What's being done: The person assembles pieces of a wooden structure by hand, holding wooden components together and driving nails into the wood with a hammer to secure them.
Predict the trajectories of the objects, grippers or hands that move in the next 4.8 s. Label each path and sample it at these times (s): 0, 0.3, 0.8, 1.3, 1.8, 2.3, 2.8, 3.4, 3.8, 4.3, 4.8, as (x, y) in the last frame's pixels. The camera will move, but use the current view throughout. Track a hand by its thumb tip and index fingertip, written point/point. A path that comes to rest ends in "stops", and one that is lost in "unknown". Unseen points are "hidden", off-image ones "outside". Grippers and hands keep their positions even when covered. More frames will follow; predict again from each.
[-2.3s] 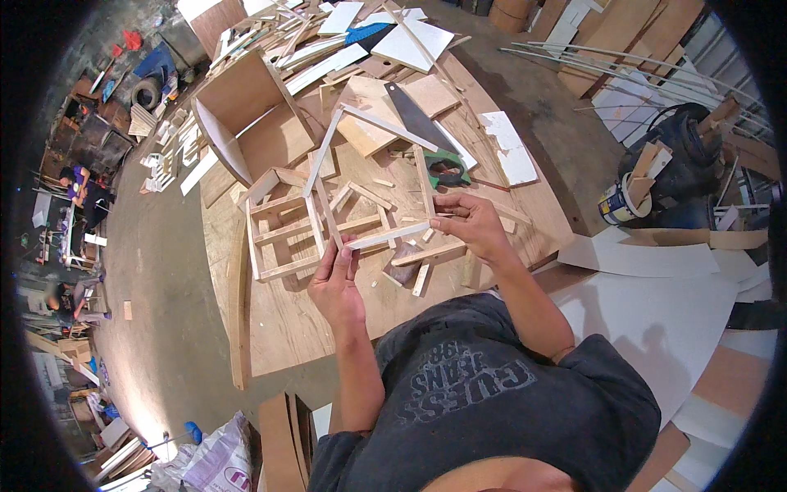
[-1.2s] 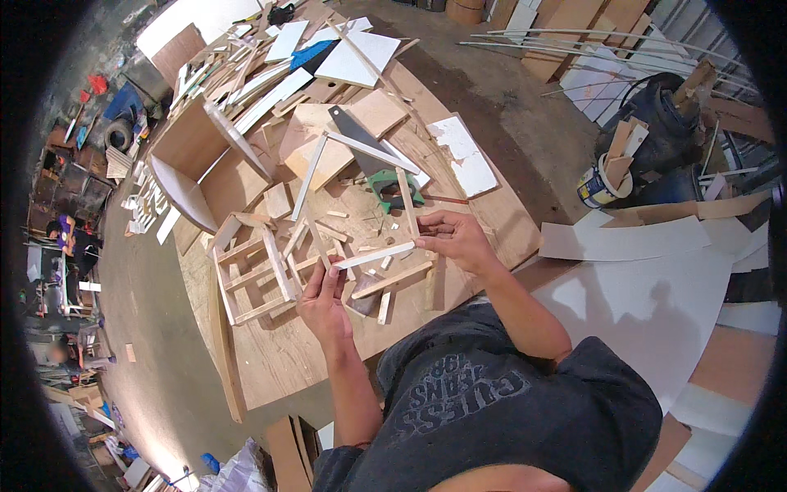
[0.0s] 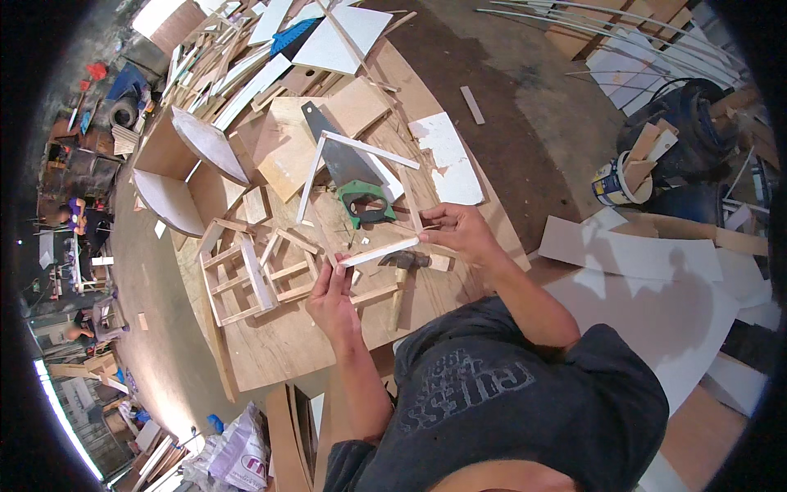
house-shaped wooden frame: (360, 200) (349, 204) (323, 223) (295, 238) (306, 247) (338, 257) (348, 265) (343, 273) (345, 272) (341, 278) (342, 281)
left hand: (337, 267)/(330, 255) (327, 272)/(321, 259) (305, 288)/(300, 273) (280, 302)/(274, 287) (278, 305)/(266, 292) (312, 284)/(302, 275) (321, 282)/(312, 271) (314, 282)/(310, 272) (319, 280)/(312, 270) stops
right hand: (420, 238)/(419, 219) (410, 246)/(410, 225) (382, 266)/(383, 243) (352, 282)/(358, 256) (346, 286)/(352, 268) (383, 269)/(389, 250) (381, 257)/(368, 227) (376, 242)/(360, 235) (350, 262)/(333, 254) (332, 275)/(326, 267) (333, 277)/(328, 270)

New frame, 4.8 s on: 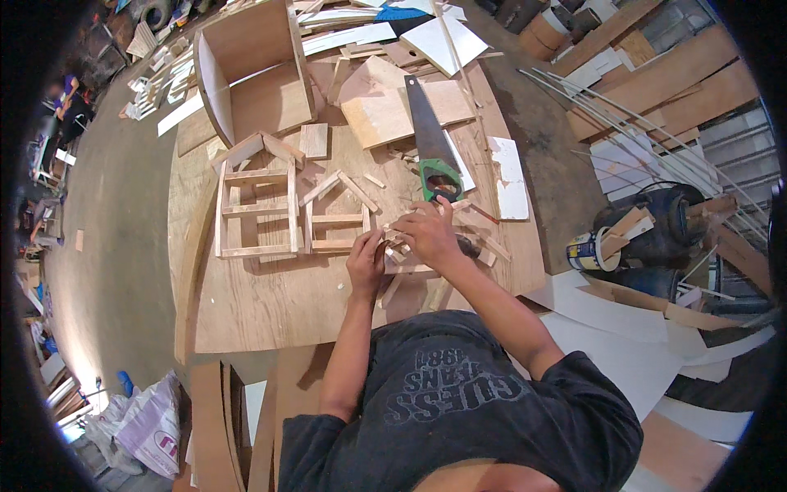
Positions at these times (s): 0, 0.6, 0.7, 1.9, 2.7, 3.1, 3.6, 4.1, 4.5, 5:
house-shaped wooden frame: (408, 244) (412, 240) (413, 239) (420, 233) (428, 231) (427, 224) (425, 224) stops
left hand: (384, 242)/(380, 227) (380, 244)/(383, 232) (381, 244)/(383, 232) (377, 235)/(380, 223) (388, 232)/(390, 221) stops
right hand: (399, 237)/(395, 228) (398, 241)/(394, 232) (398, 242)/(394, 232) (449, 213)/(441, 196) (450, 173)/(443, 165) (424, 167)/(422, 158) (416, 175)/(415, 166) (419, 181)/(417, 177) (411, 165)/(411, 165) (410, 164)/(412, 164)

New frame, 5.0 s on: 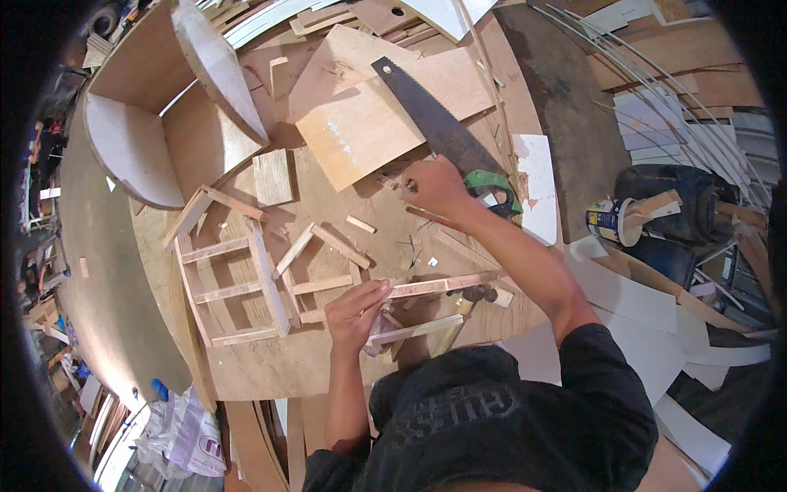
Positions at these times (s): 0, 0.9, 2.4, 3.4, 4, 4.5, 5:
house-shaped wooden frame: (424, 299) (418, 327) (412, 327) stops
left hand: (382, 299)/(384, 287) (391, 329)/(389, 324) (382, 326)/(381, 321) (385, 321)/(379, 313) (388, 323)/(379, 315) (390, 326)/(381, 317) (390, 327)/(384, 320)
right hand: (407, 189)/(409, 185) (427, 318)/(429, 310) (419, 309)/(423, 303) stops

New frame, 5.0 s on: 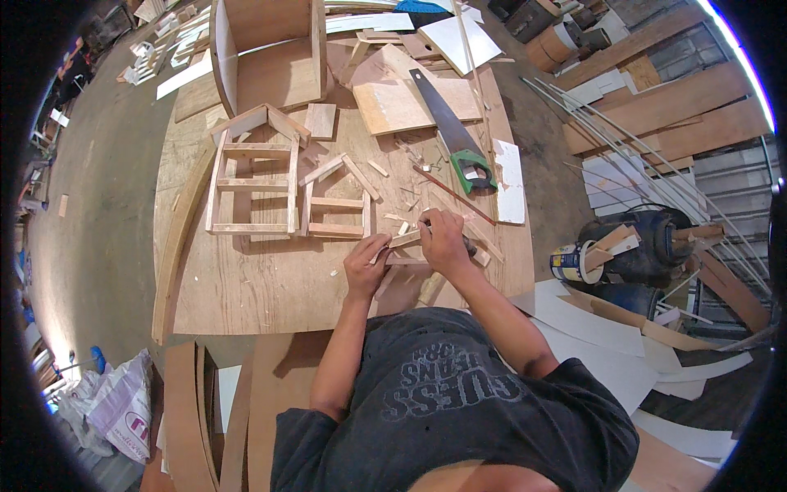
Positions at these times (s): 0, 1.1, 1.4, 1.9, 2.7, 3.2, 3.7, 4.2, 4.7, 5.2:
small metal nail: (428, 226) (409, 233) (405, 235) (398, 245) stops
right hand: (419, 227)/(422, 221) (416, 238)/(414, 230) (413, 238)/(410, 232) (410, 249)/(404, 242) (407, 249)/(406, 241) (405, 249)/(403, 241) (405, 253)/(401, 245) (406, 255)/(401, 246) (408, 248)/(404, 240) (406, 249)/(406, 243)

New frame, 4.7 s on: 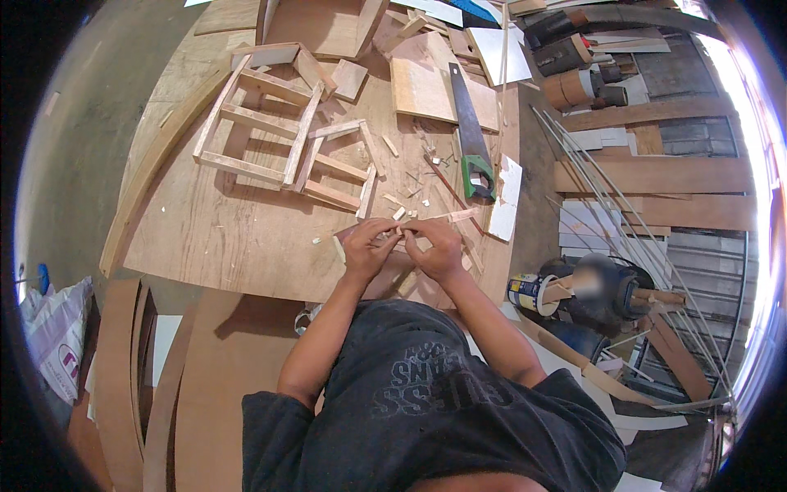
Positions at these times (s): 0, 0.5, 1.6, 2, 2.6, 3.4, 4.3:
claw hammer with wooden handle: (409, 282) (409, 282) (409, 282) (409, 282) (409, 282) (429, 252) (431, 259)
right hand: (407, 234)/(406, 225) (404, 234)/(406, 229) (398, 238)/(402, 232) (396, 238)/(402, 237) (395, 237)/(401, 234) (413, 258)/(437, 251) (423, 280)/(428, 265)

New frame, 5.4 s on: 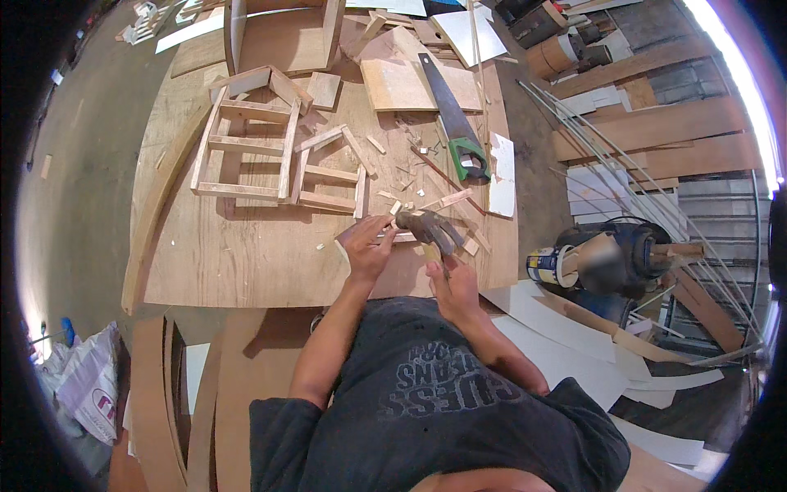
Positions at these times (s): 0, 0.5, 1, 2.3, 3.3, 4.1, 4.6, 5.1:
claw hammer with wooden handle: (433, 242) (426, 245) (427, 243) (417, 238) (448, 270) (449, 250) (458, 245) (458, 245)
right hand: (427, 266)/(430, 255) (422, 266)/(424, 247) (422, 263)/(426, 245) (418, 260)/(421, 245) (451, 288)/(455, 264) (450, 267)/(453, 249) (481, 193)/(482, 183) (426, 175)/(423, 171)

